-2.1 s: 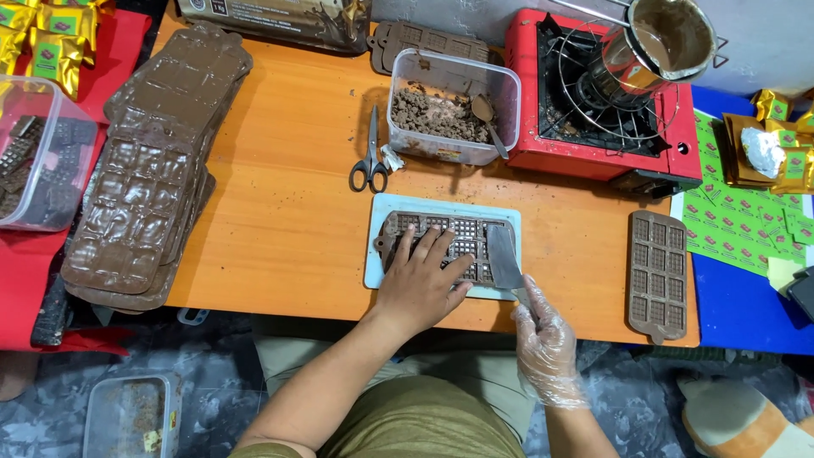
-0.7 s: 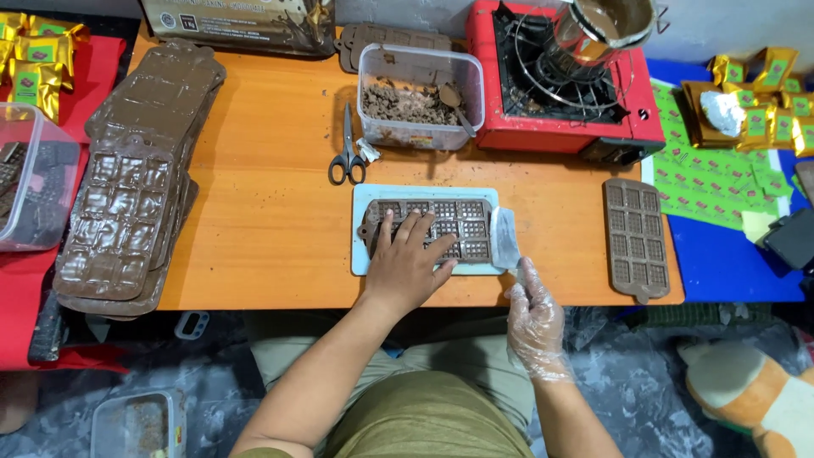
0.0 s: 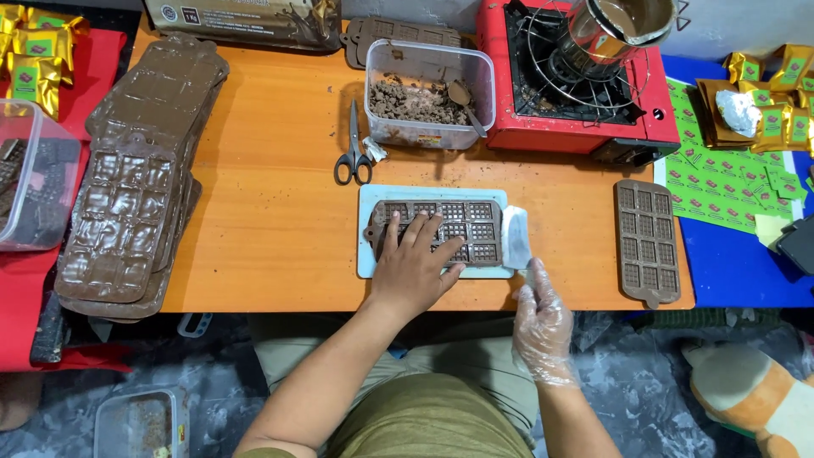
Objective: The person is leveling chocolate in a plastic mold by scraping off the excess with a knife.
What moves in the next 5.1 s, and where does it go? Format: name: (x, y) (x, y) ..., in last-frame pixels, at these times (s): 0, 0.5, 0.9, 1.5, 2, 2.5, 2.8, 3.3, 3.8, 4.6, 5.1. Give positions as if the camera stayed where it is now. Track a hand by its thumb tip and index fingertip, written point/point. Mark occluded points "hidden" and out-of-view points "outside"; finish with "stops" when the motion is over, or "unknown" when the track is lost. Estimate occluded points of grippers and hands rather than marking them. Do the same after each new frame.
cleaver-style knife with pale handle: (521, 265) (510, 267) (490, 267) (489, 263) (494, 248) (487, 247) (505, 227) (515, 221) (509, 220) (503, 229) (511, 219)
left hand: (457, 265)/(457, 240) (459, 264)/(457, 239) (458, 265)/(457, 241) (457, 265)/(452, 239) (457, 265)/(447, 244) (457, 264)/(447, 245) (457, 265)/(448, 237) (474, 268)/(450, 217) stops
right hand: (526, 291)/(534, 262) (512, 295)/(520, 266) (499, 295)/(505, 263) (497, 290)/(504, 261) (498, 271)/(506, 239) (487, 271)/(494, 238) (515, 244)/(522, 222) (523, 228)/(519, 221) (525, 230)/(512, 218) (520, 237)/(508, 226) (525, 230)/(513, 217)

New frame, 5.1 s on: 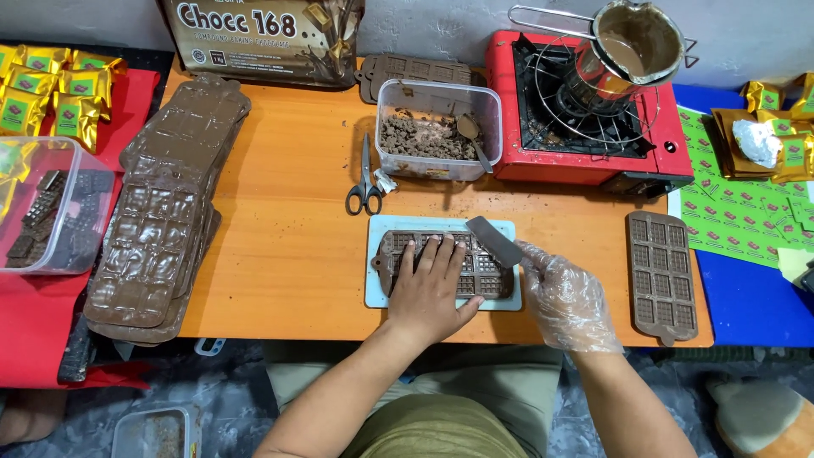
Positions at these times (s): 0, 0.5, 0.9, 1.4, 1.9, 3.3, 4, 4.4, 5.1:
cleaver-style knife with pale handle: (516, 257) (512, 268) (510, 273) (519, 269) (491, 191) (454, 188) (558, 292) (536, 286) (518, 275)
left hand: (477, 300)/(459, 249) (477, 301)/(458, 248) (478, 301)/(458, 247) (476, 299)/(452, 240) (398, 161)/(385, 131) (389, 162)/(392, 157) (436, 261)/(444, 247) (469, 302)/(465, 275) (470, 307)/(465, 286)
right hand: (530, 268)/(519, 254) (527, 280)/(518, 264) (524, 287)/(513, 268) (533, 282)/(526, 265) (500, 214)/(497, 180) (457, 201)/(462, 179) (563, 316)/(570, 285) (546, 308)/(542, 280) (532, 288)/(528, 271)

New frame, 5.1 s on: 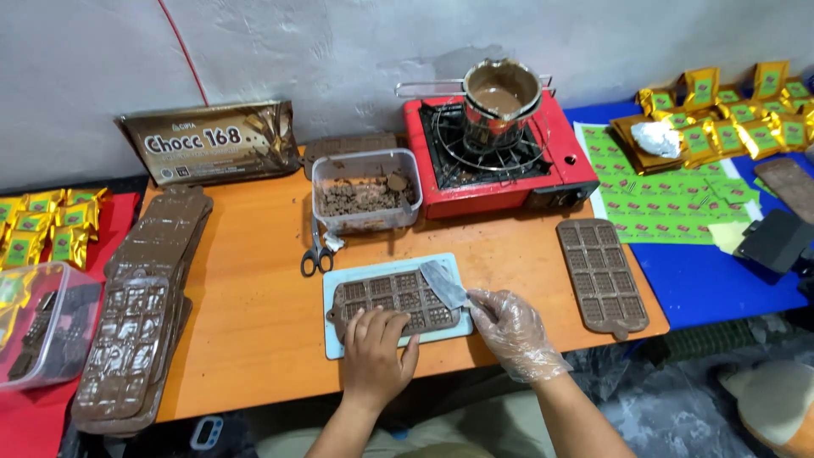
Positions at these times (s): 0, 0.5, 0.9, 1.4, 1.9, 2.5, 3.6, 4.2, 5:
right hand: (473, 309)/(470, 294) (516, 270)/(511, 259) (568, 202)/(585, 205) (572, 201)/(585, 219) (567, 200)/(579, 209) (563, 191)/(565, 197) (541, 221)/(561, 237) (582, 188)/(602, 223) (580, 196)/(589, 210)

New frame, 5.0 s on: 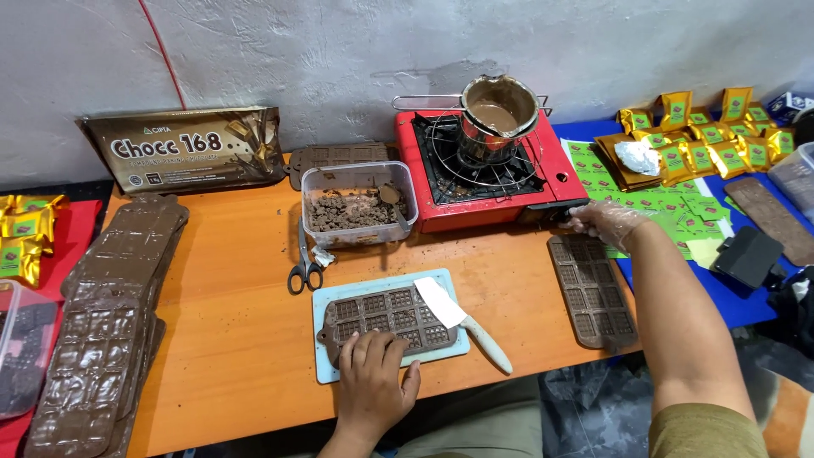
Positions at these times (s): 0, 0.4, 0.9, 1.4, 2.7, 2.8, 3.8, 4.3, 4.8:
right hand: (571, 211)/(580, 225) (554, 218)/(584, 235) (553, 218)/(584, 233) (550, 227)/(587, 235) (552, 229)/(581, 239) (551, 228)/(580, 239) (541, 223)/(574, 241) stops

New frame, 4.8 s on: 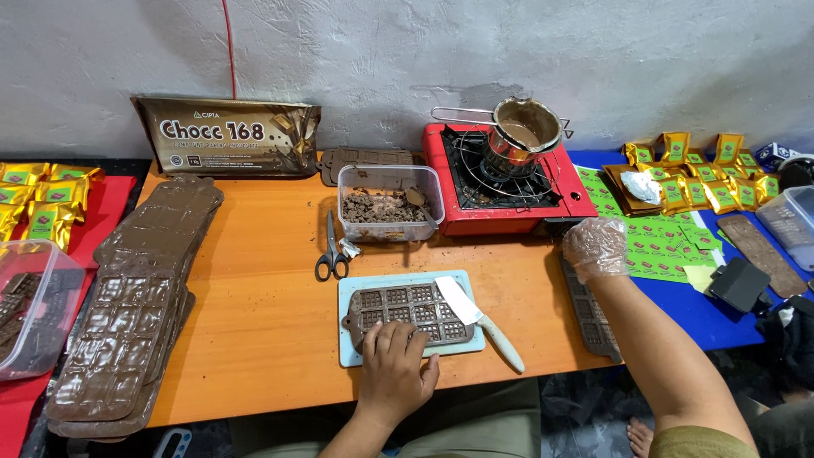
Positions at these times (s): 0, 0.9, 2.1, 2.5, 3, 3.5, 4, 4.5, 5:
cleaver-style knife with pale handle: (478, 317) (477, 319) (471, 330) (474, 331) (470, 330) (478, 335) (470, 343) (467, 345) (463, 341)
left hand: (434, 358)/(425, 338) (438, 356)/(425, 340) (408, 349)/(379, 302) stops
right hand: (557, 230)/(587, 256) (488, 349)/(497, 319) (488, 352)/(482, 327) (492, 352)/(491, 327) (486, 352)/(485, 326) (490, 358)/(491, 331) (477, 371)/(479, 339) (473, 372)/(477, 340) (472, 369)/(474, 332)

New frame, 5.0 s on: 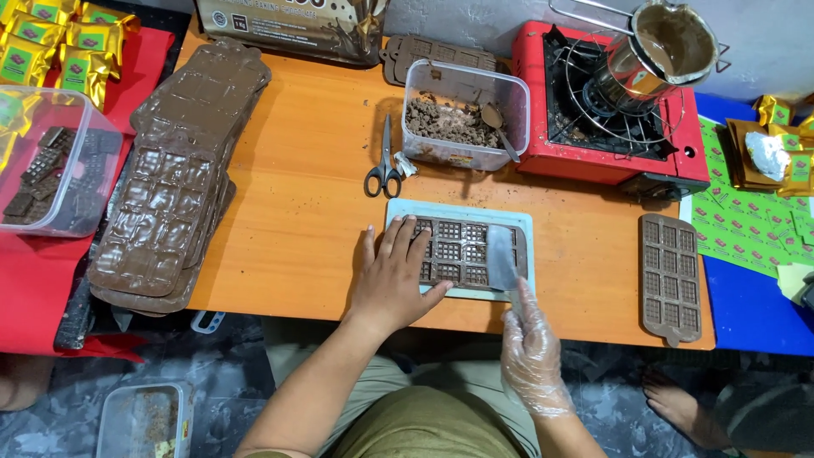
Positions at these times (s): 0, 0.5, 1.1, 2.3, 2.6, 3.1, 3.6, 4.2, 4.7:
cleaver-style knife with pale handle: (509, 286) (501, 279) (497, 270) (500, 258) (497, 258) (505, 257) (508, 250) stops
left hand: (449, 283)/(427, 230) (448, 283)/(426, 230) (448, 283)/(446, 240) (442, 282)/(442, 243) stops
right hand: (512, 317)/(524, 281) (505, 308)/(512, 272) (503, 298)/(506, 263) (503, 286)/(503, 245) (506, 284)/(504, 244) (518, 282)/(516, 242) (522, 267)/(516, 236) (526, 247)/(516, 236) (530, 251)/(515, 242)

